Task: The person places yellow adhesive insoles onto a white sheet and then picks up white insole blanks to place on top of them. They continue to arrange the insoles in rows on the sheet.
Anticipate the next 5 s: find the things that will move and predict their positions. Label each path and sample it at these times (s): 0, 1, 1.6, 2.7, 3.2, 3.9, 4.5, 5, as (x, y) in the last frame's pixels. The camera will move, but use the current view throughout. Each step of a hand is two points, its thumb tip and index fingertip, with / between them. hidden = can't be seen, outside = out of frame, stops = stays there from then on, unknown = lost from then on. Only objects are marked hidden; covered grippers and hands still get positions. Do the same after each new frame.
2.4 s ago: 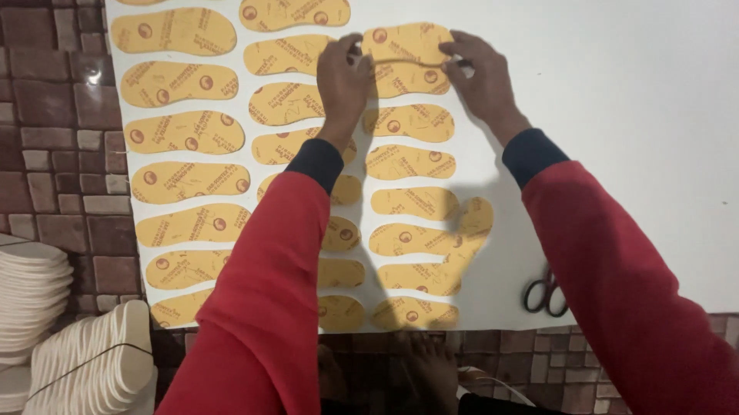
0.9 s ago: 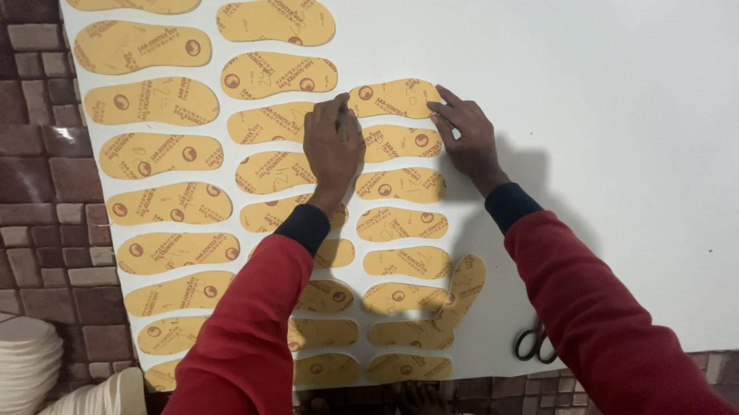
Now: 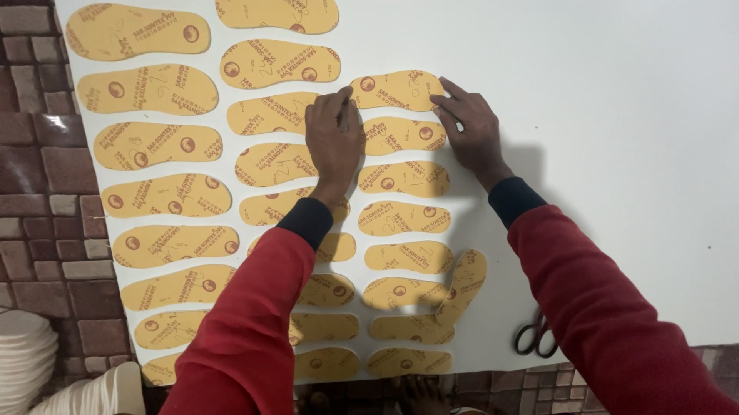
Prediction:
yellow printed insole: (463, 287) (463, 287) (460, 286) (422, 213) (414, 179) (401, 109) (396, 31) (398, 28)
left hand: (352, 104)/(348, 89) (400, 189)/(409, 171) (404, 233)/(405, 226) (377, 194)/(380, 185) (368, 170)/(369, 161) (359, 120)/(353, 103) (352, 47)/(349, 30) (358, 44)/(349, 23)
right hand: (436, 107)/(431, 98) (462, 153)/(450, 145) (459, 276)/(487, 249) (453, 233)/(452, 206) (449, 194)/(463, 160) (439, 130)/(452, 102) (434, 57)/(439, 35) (438, 48)/(438, 33)

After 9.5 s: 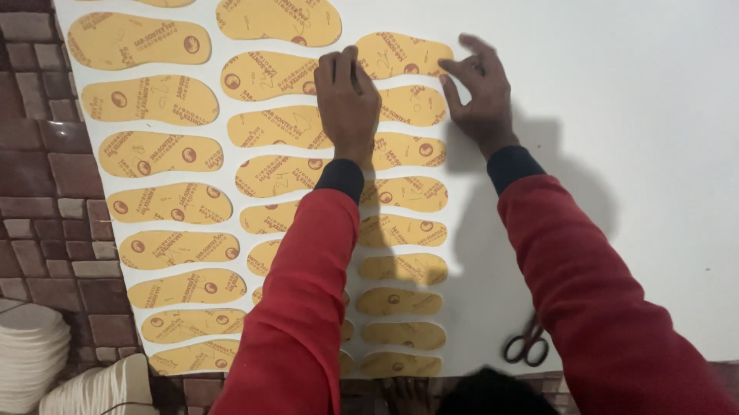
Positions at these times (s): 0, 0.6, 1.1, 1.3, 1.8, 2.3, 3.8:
yellow printed insole: (403, 55) (403, 70) (403, 70) (403, 70) (403, 70) (403, 70) hidden
black-handled scissors with reddish blades: (531, 334) (531, 334) (531, 334) (547, 346) (535, 330) (352, 404) outside
left hand: (354, 66)/(357, 50) (376, 170)/(375, 148) (393, 269)/(396, 252) (370, 271)/(371, 260) (284, 367)/(285, 347) (233, 356)/(238, 338) (235, 375)/(248, 340)
right hand: (443, 76)/(442, 60) (459, 185)/(468, 169) (532, 321)/(548, 308) (531, 344)/(550, 326) (518, 340)/(547, 316) (339, 399)/(354, 378) outside

